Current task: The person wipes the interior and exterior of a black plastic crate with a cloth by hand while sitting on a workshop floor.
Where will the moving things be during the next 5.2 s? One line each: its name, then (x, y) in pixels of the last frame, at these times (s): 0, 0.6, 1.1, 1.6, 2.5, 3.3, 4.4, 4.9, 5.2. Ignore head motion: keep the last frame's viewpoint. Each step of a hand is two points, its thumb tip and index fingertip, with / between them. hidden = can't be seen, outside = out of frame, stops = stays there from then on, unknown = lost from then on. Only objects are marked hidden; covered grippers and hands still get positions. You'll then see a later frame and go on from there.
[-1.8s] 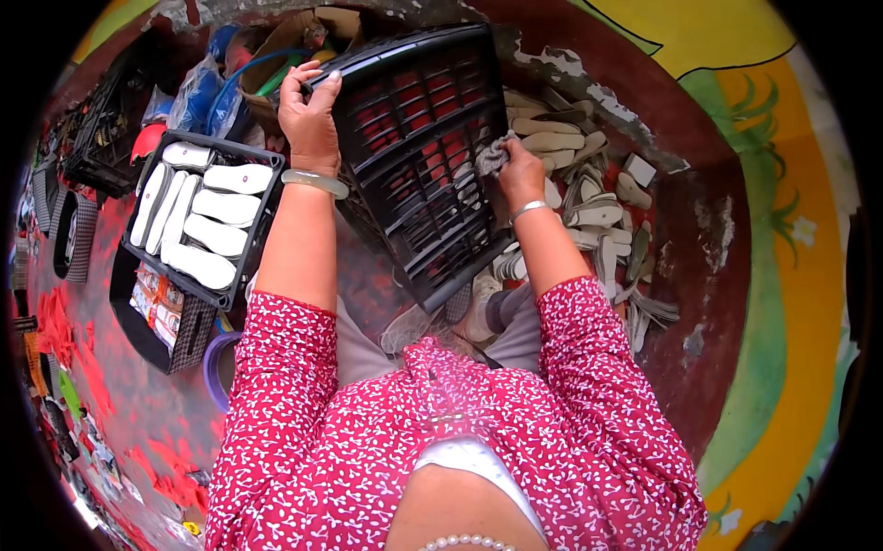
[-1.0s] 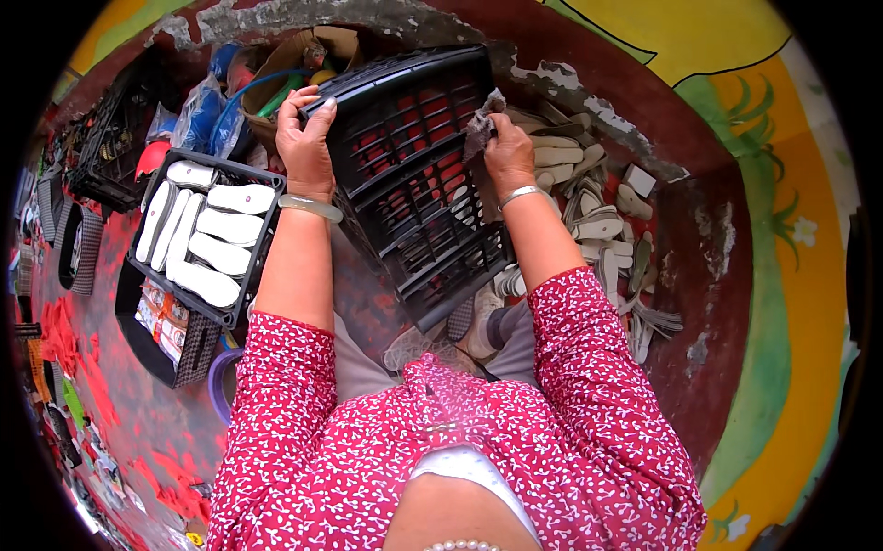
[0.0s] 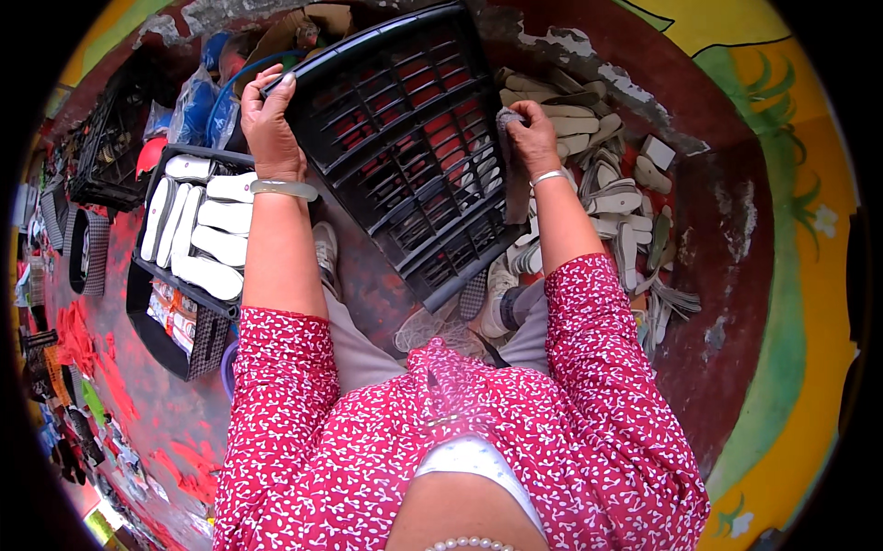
black slatted plastic crate: (410, 149) (409, 149) (411, 157) (407, 158) (408, 169) (410, 173) stops
grey cleaning cloth: (512, 158) (512, 171) (514, 199) (512, 189) (461, 171) (466, 187) (401, 238) (450, 223) (528, 166)
right hand: (509, 119)/(511, 109) (500, 132)/(508, 118) (509, 168)/(506, 151) (507, 151)/(506, 141) (450, 196)/(442, 175) (488, 212)/(476, 196) (411, 243)/(404, 222) (468, 233)/(456, 224) (528, 184)/(525, 169)

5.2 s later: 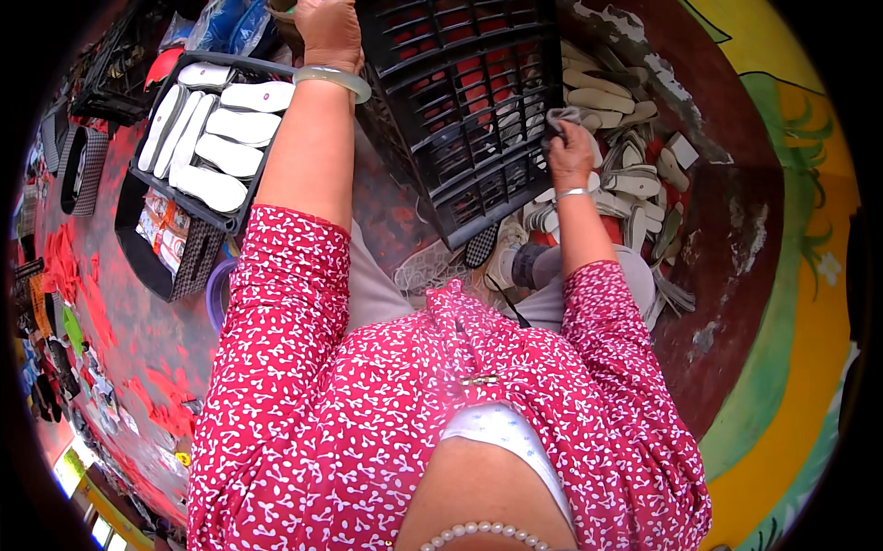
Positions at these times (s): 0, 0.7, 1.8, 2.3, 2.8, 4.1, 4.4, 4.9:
grey cleaning cloth: (563, 121) (508, 155) (486, 160) (452, 173) (559, 157) (514, 153) (493, 171) (454, 187)
right hand: (560, 138)/(560, 123) (519, 161)/(511, 153) (484, 182)/(479, 174) (444, 207)/(437, 186) (567, 154)/(565, 139) (502, 179)/(498, 162) (478, 195)/(474, 179) (451, 215)/(441, 204)

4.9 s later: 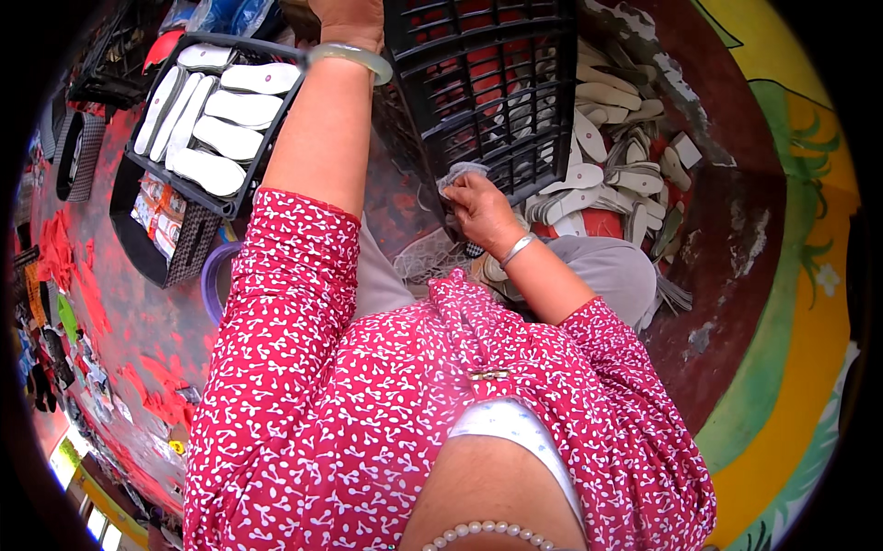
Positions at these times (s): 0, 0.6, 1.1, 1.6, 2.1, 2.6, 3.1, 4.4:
grey cleaning cloth: (459, 176) (534, 130) (512, 90) (556, 109) (517, 116) (552, 100) (460, 137) (441, 110)
right hand: (455, 205)/(445, 194) (519, 155)/(517, 138) (498, 116)/(493, 97) (558, 113)/(553, 95) (524, 116)/(518, 99) (549, 99)/(544, 83) (462, 167)/(448, 150) (448, 151)/(432, 127)

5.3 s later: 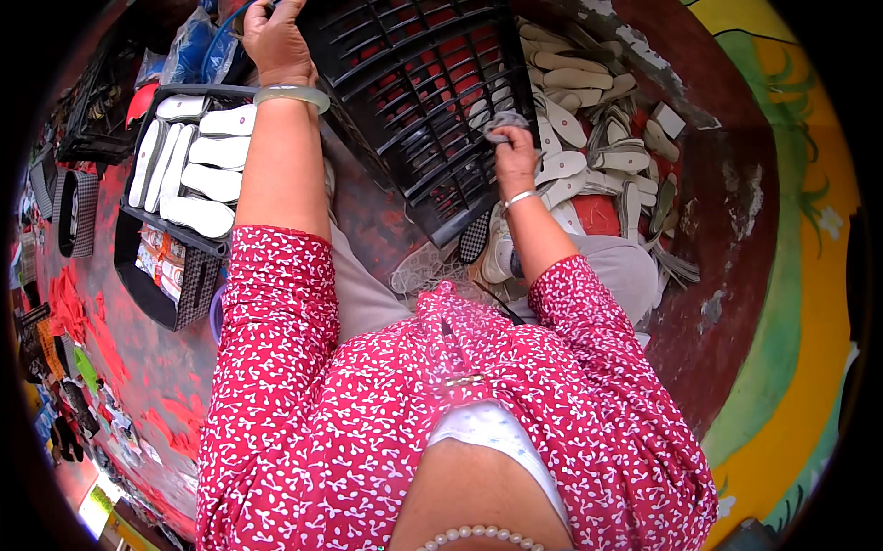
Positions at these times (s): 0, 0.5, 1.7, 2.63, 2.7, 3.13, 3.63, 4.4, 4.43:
black slatted plastic crate: (430, 99) (424, 102) (423, 95) (416, 92) (412, 92) (387, 90) (389, 87) (408, 138) (403, 139)
grey cleaning cloth: (504, 125) (505, 133) (417, 174) hidden hidden hidden hidden (540, 191) (548, 181)
left hand: outside outside outside outside outside (327, 111)/(322, 114) (281, 66)/(295, 63) (322, 111)/(327, 117) (317, 113)/(323, 120)
right hand: (494, 144)/(486, 133) (503, 149)/(495, 143) (412, 204)/(400, 194) (525, 107)/(525, 108) (519, 108)/(519, 109) (497, 102)/(497, 112) (513, 103)/(513, 132) (548, 155)/(540, 169) (558, 150)/(546, 159)

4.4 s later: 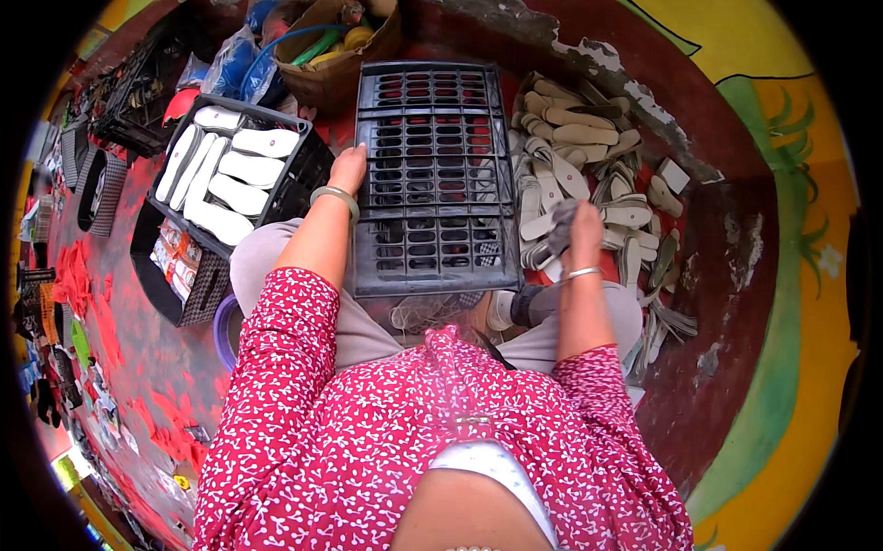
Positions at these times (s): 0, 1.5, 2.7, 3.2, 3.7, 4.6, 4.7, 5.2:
grey cleaning cloth: (560, 229) (499, 142) hidden (485, 145) (491, 105) (507, 169) stops
right hand: (571, 200)/(560, 208) (510, 145)/(511, 138) (483, 99)/(487, 95) (495, 134)/(488, 135) (493, 104)/(496, 100) (507, 175)/(517, 163) stops

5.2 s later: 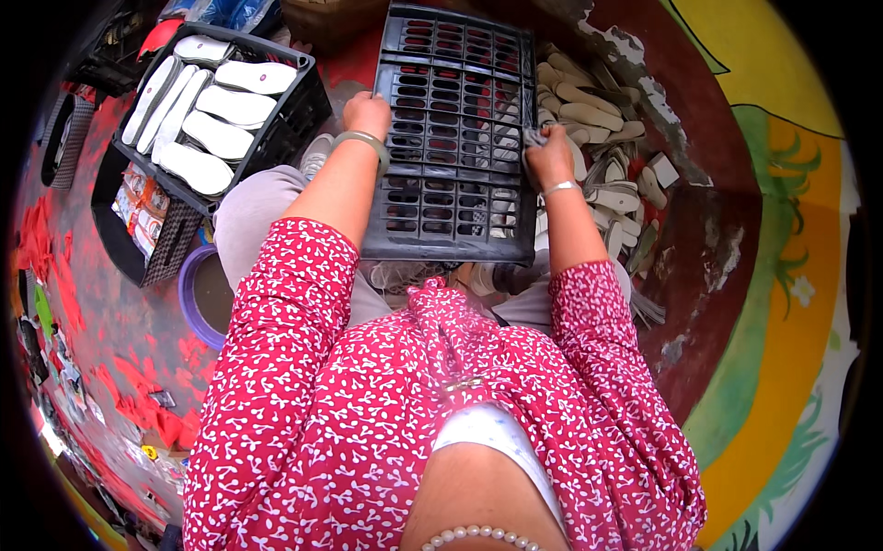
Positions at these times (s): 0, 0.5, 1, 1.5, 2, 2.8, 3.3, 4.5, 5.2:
grey cleaning cloth: (534, 138) (538, 138) (524, 142) (430, 93) (420, 138) (395, 162) (426, 228) (406, 191) (525, 213)
left hand: (379, 93)/(377, 100) (384, 91)/(383, 96) (367, 87)/(384, 98) (339, 137)/(372, 141) (341, 140)/(379, 144) (355, 138)/(378, 132) (374, 138)/(398, 132) (361, 136)/(382, 135) (381, 150)/(366, 130)
right hand: (532, 145)/(545, 131) (533, 141)/(548, 132) (509, 153)/(507, 136) (426, 76)/(432, 67) (389, 155)/(388, 151) (403, 176)/(397, 167) (444, 245)/(434, 234) (407, 238)/(394, 208) (519, 242)/(525, 216)

